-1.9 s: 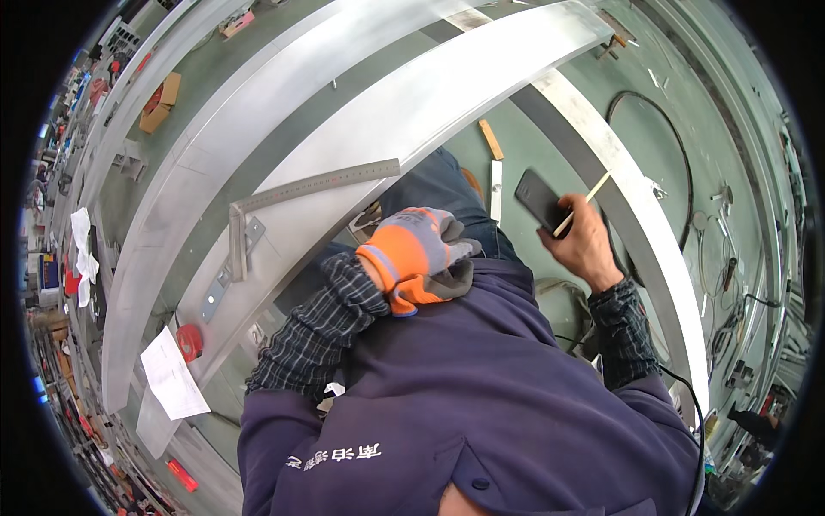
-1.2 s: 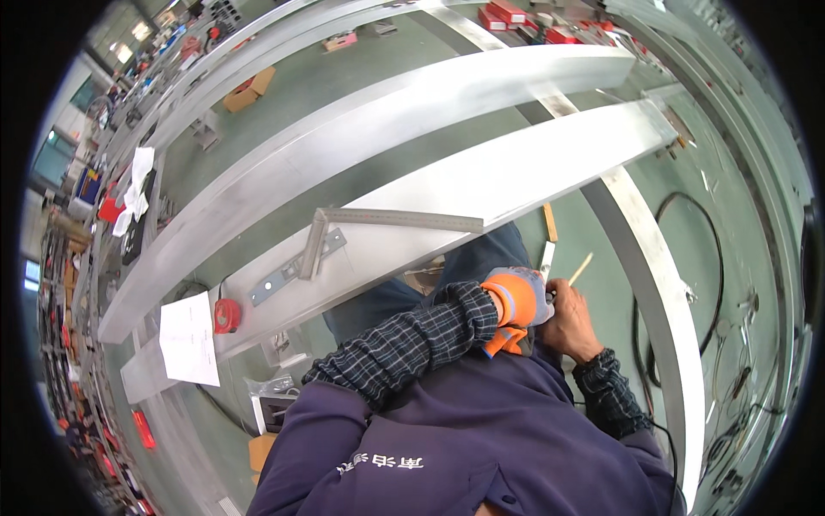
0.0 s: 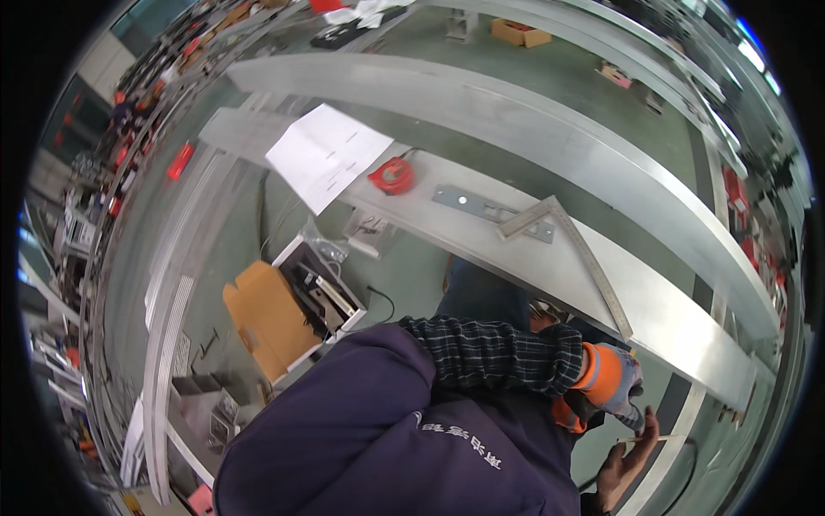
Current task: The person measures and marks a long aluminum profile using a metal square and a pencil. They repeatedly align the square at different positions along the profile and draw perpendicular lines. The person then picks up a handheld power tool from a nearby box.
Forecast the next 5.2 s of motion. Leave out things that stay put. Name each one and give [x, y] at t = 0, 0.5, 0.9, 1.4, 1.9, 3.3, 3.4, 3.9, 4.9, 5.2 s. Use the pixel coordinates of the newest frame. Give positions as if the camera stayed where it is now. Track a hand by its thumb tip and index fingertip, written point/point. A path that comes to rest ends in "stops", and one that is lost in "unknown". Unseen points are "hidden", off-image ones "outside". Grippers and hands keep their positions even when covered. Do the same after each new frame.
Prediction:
wooden pencil: [651, 439] [658, 298] [477, 161] [374, 254] [346, 265] [403, 262] [401, 262] [401, 285] [494, 309] [516, 316]
left hand: [630, 423]/[615, 395] [649, 329]/[648, 333] [532, 183]/[541, 172] [404, 245]/[428, 239] [372, 287]/[387, 282] [408, 303]/[418, 293] [408, 304]/[415, 291] [411, 320]/[419, 308] [468, 330]/[469, 308] [485, 338]/[491, 316]
right hand: [619, 441]/[653, 413] [677, 333]/[655, 268] [579, 307]/[565, 265] [543, 318]/[549, 303] [508, 305]/[501, 288] [446, 289]/[437, 283] [448, 294]/[433, 291] [449, 320]/[449, 317] [469, 289]/[459, 282] [478, 288]/[465, 274]

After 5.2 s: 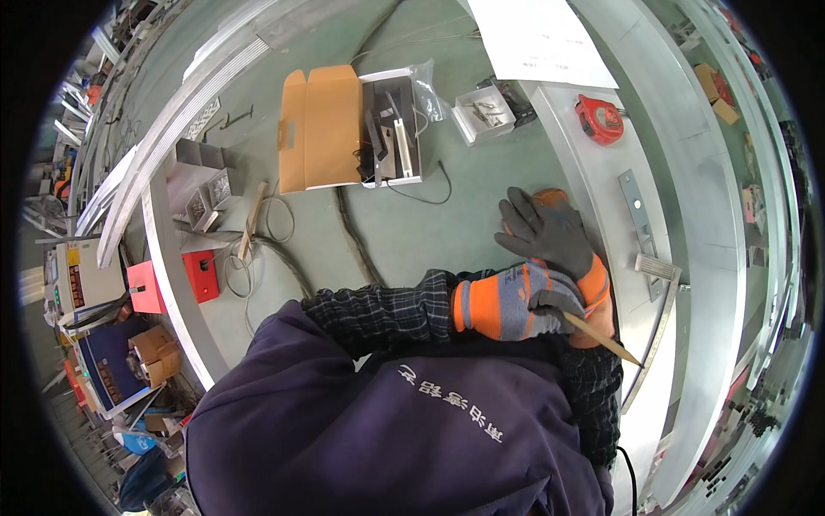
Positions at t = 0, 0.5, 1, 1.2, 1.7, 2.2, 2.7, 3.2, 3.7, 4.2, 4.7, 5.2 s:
wooden pencil: [598, 337] [594, 348] [576, 359] [559, 359] [551, 361] [551, 382] [506, 354] [559, 245] [607, 300] [616, 381] [607, 382] [582, 235]
left hand: [558, 330]/[579, 316] [557, 340]/[579, 326] [549, 351]/[567, 342] [536, 345]/[558, 342] [533, 344]/[554, 344] [533, 357]/[552, 363] [520, 326]/[542, 330] [552, 294]/[556, 275] [588, 323]/[592, 304] [576, 376]/[577, 363] [579, 378]/[595, 361] [590, 303]/[603, 306]
right hand: [573, 271]/[570, 248] [559, 244]/[563, 215] [507, 242]/[494, 211] [525, 234]/[513, 204] [525, 212]/[522, 181] [595, 196]/[548, 162] [678, 211]/[622, 172] [635, 204]/[674, 178] [638, 217]/[671, 194] [657, 210]/[653, 172] [707, 252]/[689, 199] [728, 291]/[737, 241]

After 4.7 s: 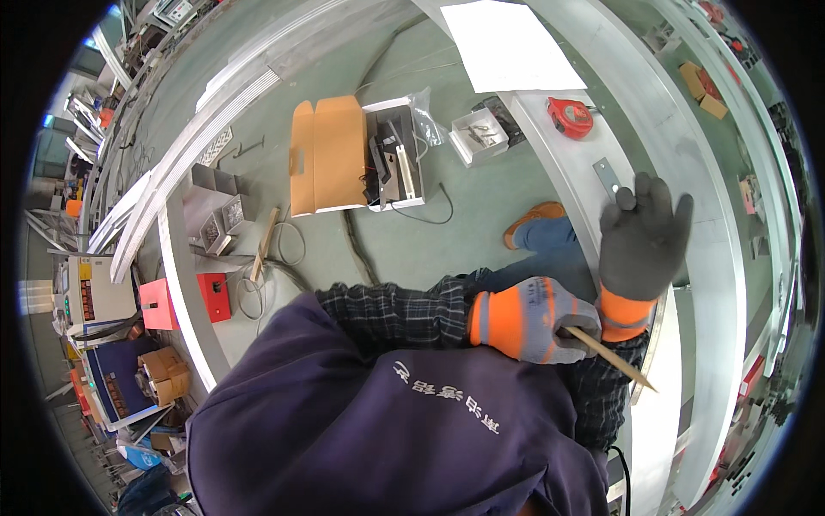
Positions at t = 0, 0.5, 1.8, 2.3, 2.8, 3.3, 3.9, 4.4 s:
wooden pencil: [606, 355] [563, 219] [593, 264] [636, 284] [651, 224] [656, 272] [707, 339] [662, 338]
metal try square: [651, 342] [651, 342] [651, 342] [651, 342] [651, 342] [651, 342] [651, 342] [666, 282]
left hand: [576, 353]/[591, 336] [579, 280]/[593, 284] [552, 328]/[566, 329] [556, 353]/[581, 355] [622, 273]/[638, 265] [616, 304]/[614, 284] [602, 242]/[615, 190] [613, 226]/[630, 179]
right hand: [683, 212]/[654, 165] [711, 243]/[703, 186] [529, 362]/[507, 350] [555, 329]/[521, 292] [629, 327]/[617, 232] [652, 299]/[662, 252] [715, 324]/[711, 310] [647, 333]/[668, 311]

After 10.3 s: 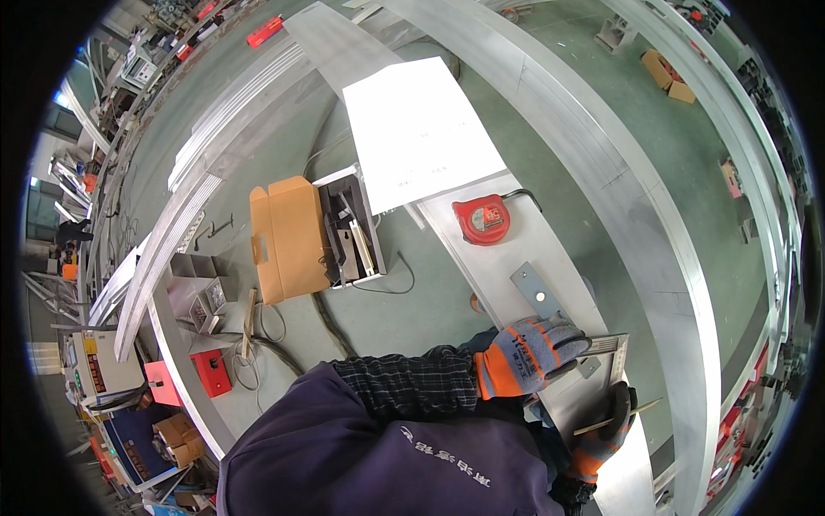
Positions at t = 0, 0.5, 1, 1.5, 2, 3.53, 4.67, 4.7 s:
wooden pencil: [616, 418] [617, 417] [617, 418] [616, 419] [609, 420] [710, 412] [703, 409] [703, 409]
metal try square: [617, 370] [618, 371] [618, 370] [617, 371] [616, 370] [703, 316] stops
left hand: [565, 367]/[583, 342] [560, 368]/[583, 342] [557, 370]/[583, 342] [566, 367]/[585, 343] [563, 364]/[581, 342] [662, 257]/[682, 226] [660, 243]/[676, 229] [661, 244]/[675, 231]
right hand: [605, 407]/[621, 390] [607, 409]/[621, 389] [606, 412]/[622, 390] [606, 409]/[621, 391] [606, 407]/[619, 389] [705, 399]/[719, 390] [694, 405]/[718, 382] [695, 405]/[718, 382]

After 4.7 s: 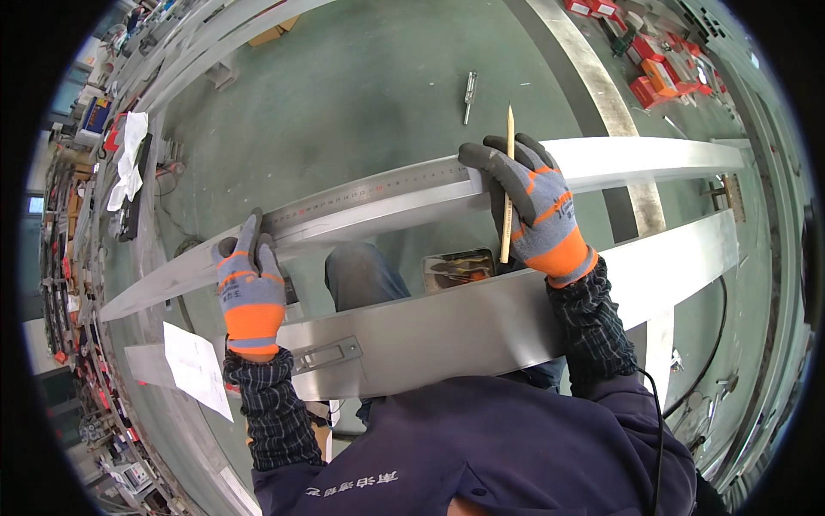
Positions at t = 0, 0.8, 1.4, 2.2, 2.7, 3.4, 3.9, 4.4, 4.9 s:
wooden pencil: [509, 184] [560, 196] [450, 254] [440, 252] [441, 252] [557, 165] [545, 223] [550, 233] [544, 202]
metal try square: [346, 196] [347, 195] [342, 199] [342, 200] [341, 200] [271, 179] [268, 192] [271, 216] [330, 224]
long aluminum profile: [406, 200] [406, 200] [406, 200] [406, 200] [406, 200] [406, 200] [388, 238] [393, 251] [395, 228]
left hand: [261, 244]/[256, 216] [273, 243]/[258, 219] [272, 244]/[258, 220] [276, 246]/[261, 220] [273, 245]/[258, 220] [212, 262]/[183, 239] [213, 272]/[196, 255] [197, 285]/[179, 259] [284, 206]/[280, 154]
right hand: [496, 197]/[468, 153] [556, 178]/[530, 131] [414, 230]/[398, 223] [408, 238]/[393, 229] [408, 240]/[393, 229] [523, 147]/[525, 107] [529, 240]/[523, 196] [531, 248]/[525, 206] [527, 223]/[516, 174]

